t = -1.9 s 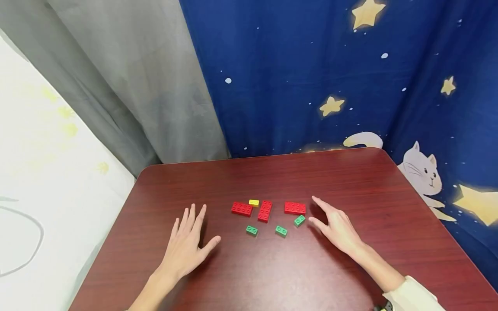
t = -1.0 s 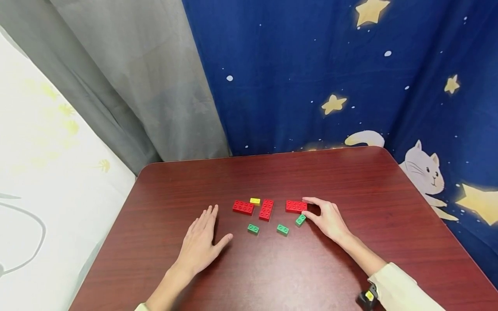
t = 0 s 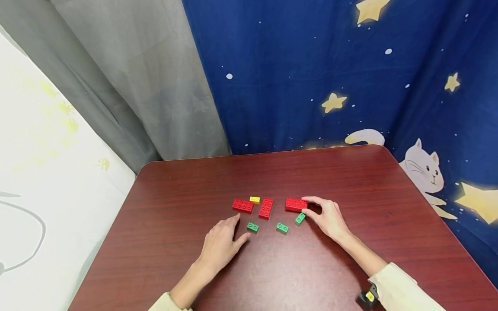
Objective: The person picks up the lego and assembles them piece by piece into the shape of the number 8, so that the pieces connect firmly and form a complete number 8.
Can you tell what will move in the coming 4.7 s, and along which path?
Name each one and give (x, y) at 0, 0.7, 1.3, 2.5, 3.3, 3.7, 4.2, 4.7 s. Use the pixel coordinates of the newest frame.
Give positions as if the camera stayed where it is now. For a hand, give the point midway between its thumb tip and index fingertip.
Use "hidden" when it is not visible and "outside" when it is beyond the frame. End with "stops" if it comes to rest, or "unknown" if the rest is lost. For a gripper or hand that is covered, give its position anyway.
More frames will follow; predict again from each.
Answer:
red 2x4 lego brick: (296, 205) (291, 209) (276, 236) (272, 237) (271, 233) stops
left hand: (240, 226) (246, 227) (248, 227) (249, 228) (250, 221) (254, 225) (257, 228) (259, 228)
right hand: (299, 205) (292, 212) (277, 237) (274, 237) (273, 233) stops

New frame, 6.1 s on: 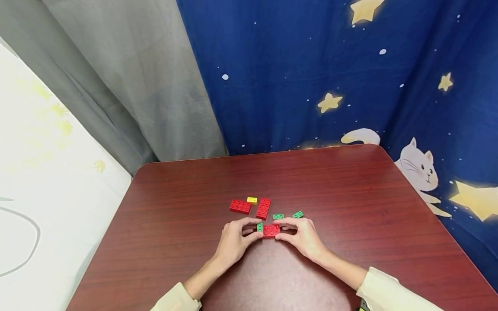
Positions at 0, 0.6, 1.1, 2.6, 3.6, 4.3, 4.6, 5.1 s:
small green lego brick: (298, 214) (298, 214) (298, 214) (298, 215) (293, 214) (281, 222) (279, 226) (278, 227)
right hand: (270, 230) (270, 230) (272, 229) (292, 215) (288, 214) (276, 224) (273, 226) (272, 228)

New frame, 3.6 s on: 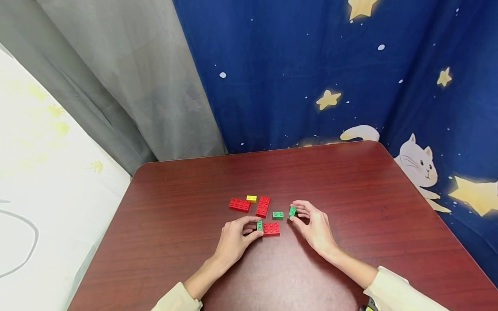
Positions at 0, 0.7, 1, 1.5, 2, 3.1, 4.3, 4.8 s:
small green lego brick: (293, 212) (280, 220) (279, 224) stops
left hand: (258, 227) (258, 227) (258, 227) (258, 227) (257, 227) (258, 227) (237, 200) (233, 202)
right hand: (287, 212) (275, 222) (272, 225) stops

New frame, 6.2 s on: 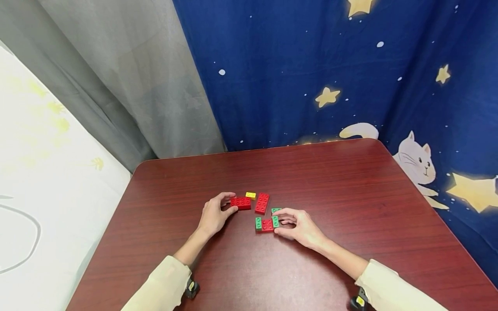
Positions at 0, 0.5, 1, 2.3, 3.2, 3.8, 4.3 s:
red 2x4 lego brick: (240, 203) (246, 203) (258, 208) (267, 219) stops
left hand: (232, 202) (237, 203) (248, 209) (257, 221) stops

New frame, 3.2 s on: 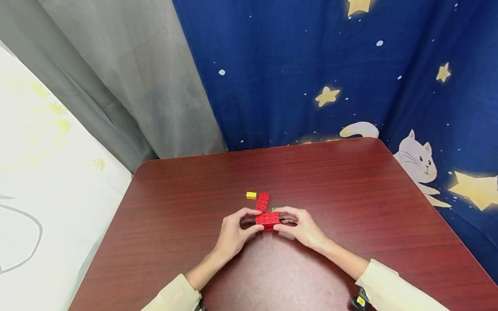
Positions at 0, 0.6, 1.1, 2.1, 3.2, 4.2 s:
left hand: (258, 222) (258, 222) (258, 222) (257, 222) (248, 195) (252, 193)

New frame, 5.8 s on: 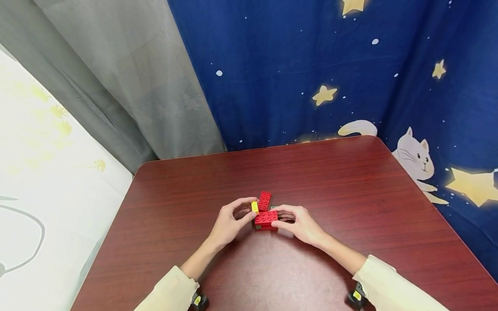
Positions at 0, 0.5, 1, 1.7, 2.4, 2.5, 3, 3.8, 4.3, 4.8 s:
right hand: (266, 219) (266, 219) (265, 218) (265, 218) (268, 214) (270, 211) (277, 205) (272, 208) stops

